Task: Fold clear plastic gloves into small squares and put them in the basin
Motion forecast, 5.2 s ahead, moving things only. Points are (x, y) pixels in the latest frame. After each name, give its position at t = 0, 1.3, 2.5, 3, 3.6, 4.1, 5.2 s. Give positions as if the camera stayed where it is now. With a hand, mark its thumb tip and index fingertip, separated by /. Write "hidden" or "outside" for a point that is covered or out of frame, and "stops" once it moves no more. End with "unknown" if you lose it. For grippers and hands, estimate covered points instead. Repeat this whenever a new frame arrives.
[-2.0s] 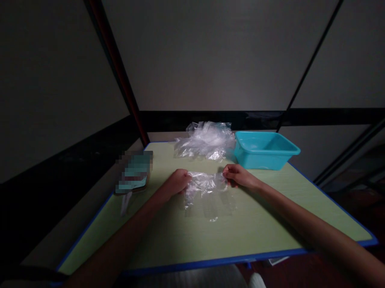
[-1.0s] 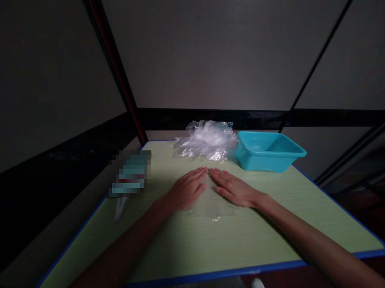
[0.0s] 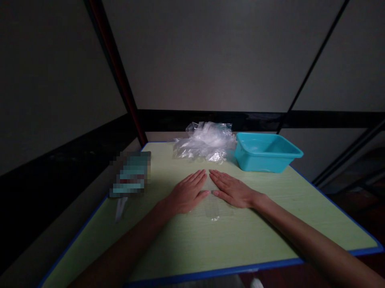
clear plastic glove: (209, 196) (209, 196) (209, 196) (209, 196) (209, 196) (207, 194) (201, 203)
right hand: (214, 194)/(210, 175) (218, 193)/(210, 176) (221, 196)/(212, 175) (226, 179)/(218, 174) (227, 178)/(219, 175) (227, 177)/(222, 179) (225, 193)/(220, 183)

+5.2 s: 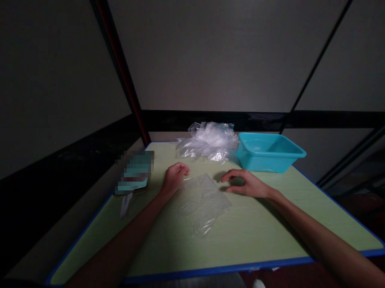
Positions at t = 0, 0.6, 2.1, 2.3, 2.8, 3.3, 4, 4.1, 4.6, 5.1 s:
clear plastic glove: (203, 202) (204, 202) (214, 190) stops
left hand: (187, 168)/(188, 170) (188, 169)/(189, 171) (188, 169)/(189, 172) (191, 175)/(196, 173) (189, 176)/(192, 170) (193, 177)/(195, 172) (204, 180)/(204, 168) (217, 184)/(212, 168) (228, 185)/(215, 170) (218, 188)/(207, 172)
right hand: (227, 192)/(222, 182) (229, 211)/(211, 174) (235, 205)/(222, 168) (227, 186)/(223, 164) (222, 179)/(217, 167) (222, 181)/(216, 169) (219, 184)/(215, 170) stops

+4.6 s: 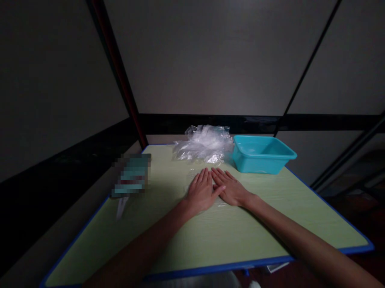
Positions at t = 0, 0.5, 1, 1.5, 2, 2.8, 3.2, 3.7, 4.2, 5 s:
left hand: (223, 187)/(211, 172) (214, 190)/(203, 174) unknown

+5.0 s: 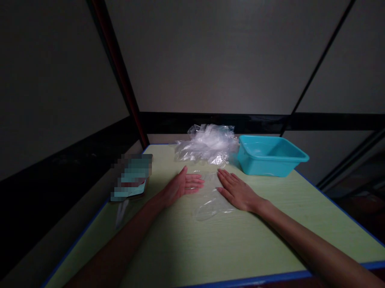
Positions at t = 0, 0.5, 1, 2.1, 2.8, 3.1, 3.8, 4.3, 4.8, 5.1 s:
clear plastic glove: (211, 193) (211, 193) (211, 193) (211, 193) (211, 193) (211, 194) (209, 194) (207, 182) stops
left hand: (187, 166)/(203, 178) (174, 162)/(191, 168) (180, 164)/(197, 172) (184, 166)/(199, 175) (193, 169)/(200, 178) (194, 170)/(201, 179) (193, 168)/(205, 183) (190, 164)/(203, 179) (198, 174)/(200, 176) (200, 176)/(200, 177)
right hand: (218, 190)/(217, 174) (234, 187)/(228, 187) (239, 210)/(241, 215) (238, 207)/(244, 215) (236, 209)/(240, 214) (235, 210)/(239, 214) (236, 204)/(231, 206) (222, 170)/(223, 171) stops

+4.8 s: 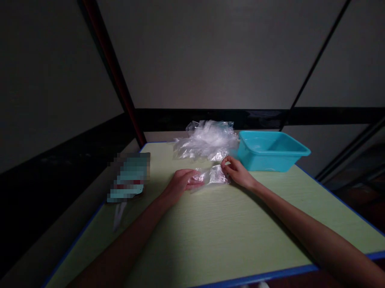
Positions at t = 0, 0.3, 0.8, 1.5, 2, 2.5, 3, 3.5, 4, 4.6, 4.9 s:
left hand: (199, 171)/(200, 174) (200, 173)/(201, 174) (197, 171)/(197, 172) (198, 169)/(194, 165) (194, 171)/(193, 163) (193, 171)/(193, 163) (190, 169)/(191, 165) (190, 180)/(190, 183) (192, 178)/(194, 185) (187, 177)/(190, 174) (186, 175)/(189, 174)
right hand: (222, 166)/(223, 167) (223, 166)/(224, 167) (223, 168)/(225, 165) (225, 168)/(226, 164) (226, 169)/(226, 164) (226, 170)/(224, 164) (225, 167)/(222, 164) (213, 184)/(214, 168) (213, 185)/(214, 168) (222, 169)/(220, 163) (226, 166)/(225, 168)

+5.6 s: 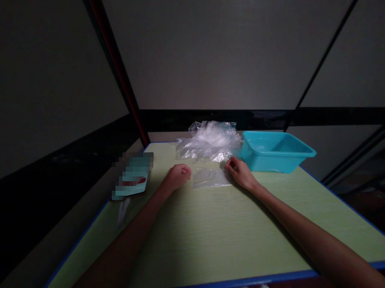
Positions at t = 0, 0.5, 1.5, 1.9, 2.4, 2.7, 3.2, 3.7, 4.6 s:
clear plastic glove: (211, 178) (212, 177) (212, 178) (213, 185) (215, 193) stops
left hand: (189, 175)/(191, 175) (189, 175)/(191, 175) (188, 174)/(191, 174) (187, 174)/(190, 174) (190, 173)/(192, 173) (213, 179)/(213, 178) (206, 181)/(205, 183) (200, 178)/(199, 182) (208, 175)/(205, 179)
right hand: (227, 165)/(226, 168) (228, 169)/(228, 171) (227, 177)/(226, 170) (236, 192)/(232, 186) (243, 205)/(238, 201) (244, 206)/(238, 204) (246, 206)/(239, 203) (249, 204)/(240, 203) (246, 198)/(237, 207)

